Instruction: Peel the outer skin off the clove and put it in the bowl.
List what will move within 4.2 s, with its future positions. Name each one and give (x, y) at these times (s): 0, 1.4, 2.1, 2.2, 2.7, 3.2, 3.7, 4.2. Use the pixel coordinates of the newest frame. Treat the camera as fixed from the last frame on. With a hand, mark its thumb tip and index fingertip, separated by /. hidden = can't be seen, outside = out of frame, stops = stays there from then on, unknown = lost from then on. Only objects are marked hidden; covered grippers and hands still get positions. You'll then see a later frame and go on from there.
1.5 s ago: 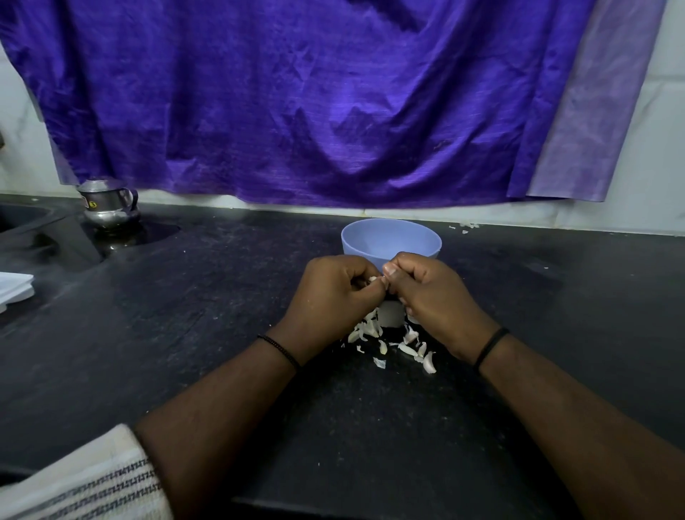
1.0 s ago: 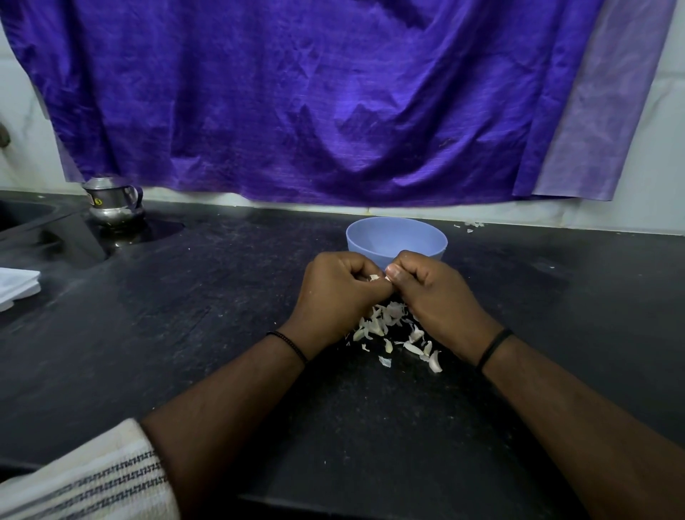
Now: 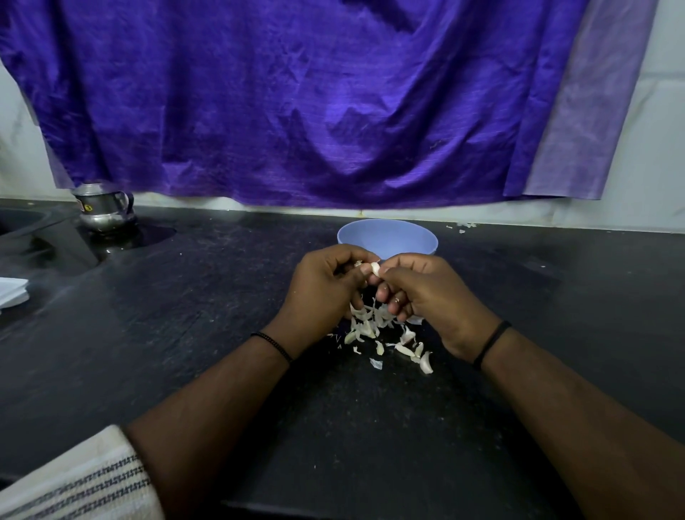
left hand: (364, 267)/(376, 263) (366, 269)/(373, 263) (372, 268)/(372, 258) (372, 267)/(369, 263) (365, 269)/(364, 272) (357, 265)/(359, 267) (353, 263)/(353, 268) (357, 258)/(370, 254)
right hand: (380, 269)/(370, 284) (382, 268)/(372, 285) (383, 265)/(378, 280) (384, 268)/(377, 280) (381, 268)/(378, 281) (387, 270)/(386, 280) (393, 266)/(384, 277) (386, 266)/(379, 275)

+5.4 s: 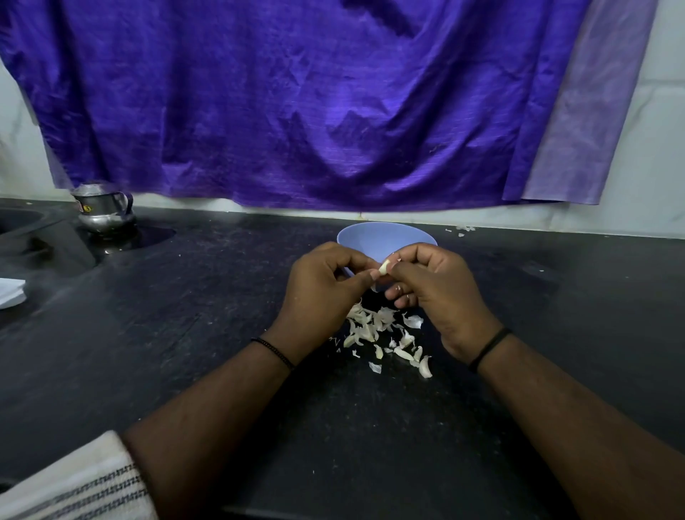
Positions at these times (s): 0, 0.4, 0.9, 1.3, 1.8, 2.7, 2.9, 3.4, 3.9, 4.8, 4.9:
small garlic clove: (384, 267) (381, 272) (378, 274) (379, 276) (378, 282) (378, 271) (378, 272) (379, 270) (388, 264) hidden hidden
left hand: (375, 272)/(375, 265) (369, 274)/(371, 278) (366, 276)/(365, 280) (371, 278)/(370, 282) (368, 284)/(366, 288) (372, 273)/(369, 272) (372, 274)/(371, 272) (367, 268)/(364, 276) (370, 284)/(366, 290) (357, 285)/(366, 285) (360, 284)/(366, 290)
right hand: (388, 266)/(384, 270) (383, 270)/(380, 271) (381, 270)/(375, 265) (381, 273)/(379, 269) (379, 278)/(378, 275) (388, 273)/(380, 266) (383, 271)/(382, 264) (387, 268)/(384, 265) (391, 262)/(399, 251) (410, 215)/(410, 229) (407, 237)/(410, 253)

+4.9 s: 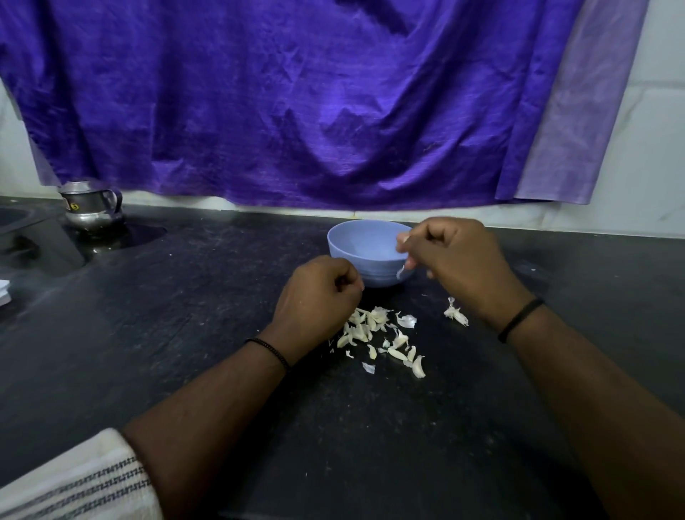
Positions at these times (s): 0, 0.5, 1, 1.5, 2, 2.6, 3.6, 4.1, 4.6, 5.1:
curved garlic clove: (417, 367) (417, 367) (417, 367) (417, 367) (417, 367) (417, 367) (403, 307) (393, 284) (390, 281) (382, 278)
left hand: (354, 284)/(360, 290) (361, 289)/(349, 289) (352, 265)/(351, 285) (368, 277)/(364, 285) (379, 294)/(376, 292) (372, 283)/(356, 299) (378, 282)/(378, 281) (385, 286)/(377, 278) (384, 283)/(376, 283) (375, 275)/(373, 282)
right hand: (401, 236)/(404, 253) (376, 315)/(376, 297) (381, 302)/(378, 296) (378, 287)/(378, 290) (396, 264)/(387, 258) (387, 276)/(389, 279) (403, 315)/(403, 305) (394, 297)/(394, 285) (391, 294)/(393, 281) (384, 291)/(388, 282)

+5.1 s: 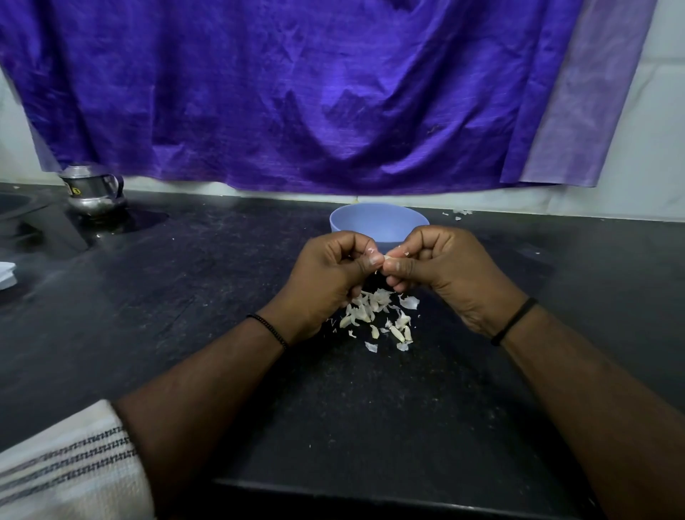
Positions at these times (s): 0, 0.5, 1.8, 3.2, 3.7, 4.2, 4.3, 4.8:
curved garlic clove: (384, 257) (382, 252) (384, 242) (379, 258) (380, 254) (390, 238) (391, 236) (407, 226)
left hand: (377, 255)/(375, 262) (372, 250)/(372, 258) (355, 242)/(364, 252) (371, 258)/(369, 252) (365, 255)/(368, 252) (371, 251)/(371, 250) (372, 254)/(370, 253) (375, 255)/(377, 256)
right hand: (386, 270)/(390, 262) (377, 261)/(389, 255) (390, 242)/(383, 245) (382, 257)/(373, 268) (379, 251)/(369, 263) (387, 233)/(375, 244) (389, 231)/(377, 241) (405, 223)/(392, 233)

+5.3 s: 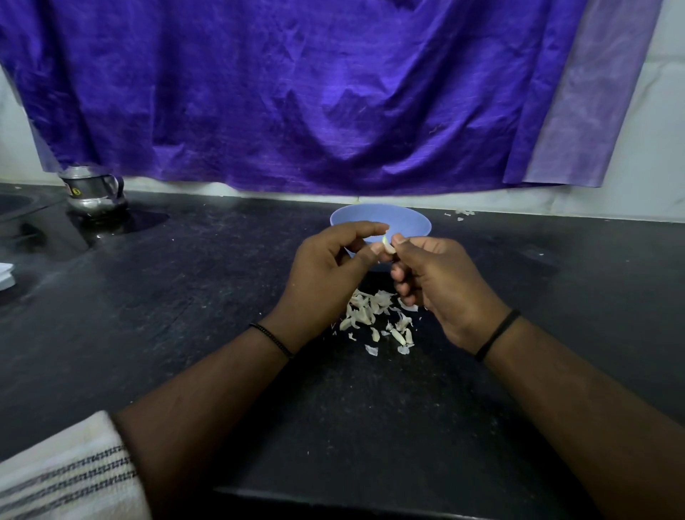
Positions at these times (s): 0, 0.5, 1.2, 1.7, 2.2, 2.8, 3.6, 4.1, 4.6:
left hand: (377, 244)/(385, 225) (366, 245)/(368, 242) (369, 252)/(370, 241) (372, 253)/(373, 244) (370, 255)/(374, 252) (361, 251)/(368, 254) (368, 246)/(374, 248) (366, 250)/(372, 250) (369, 255)/(371, 256)
right hand: (391, 235)/(377, 258) (387, 242)/(373, 252) (390, 253)/(376, 257) (393, 258)/(382, 262) (385, 257)/(382, 264) stops

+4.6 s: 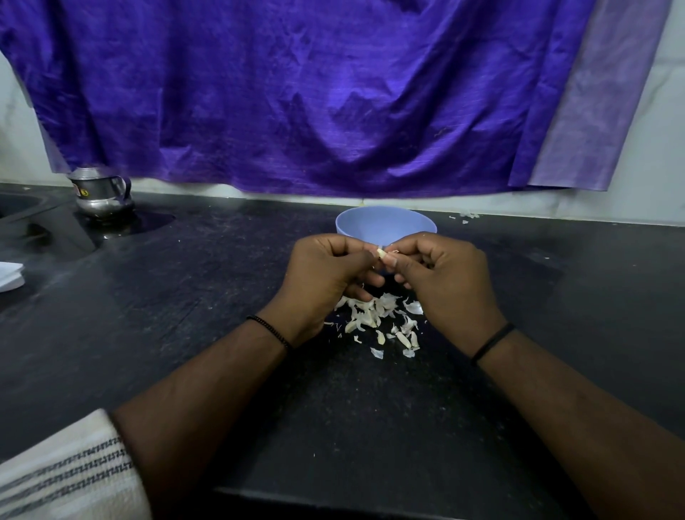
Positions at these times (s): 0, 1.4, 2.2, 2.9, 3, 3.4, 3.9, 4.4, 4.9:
left hand: (375, 258)/(377, 259) (373, 259)/(373, 261) (367, 261)/(370, 266) (368, 260)/(369, 268) (370, 255)/(370, 268) (384, 262)/(377, 264) (381, 256)/(384, 262) (372, 259)/(371, 270) (369, 265)/(369, 271)

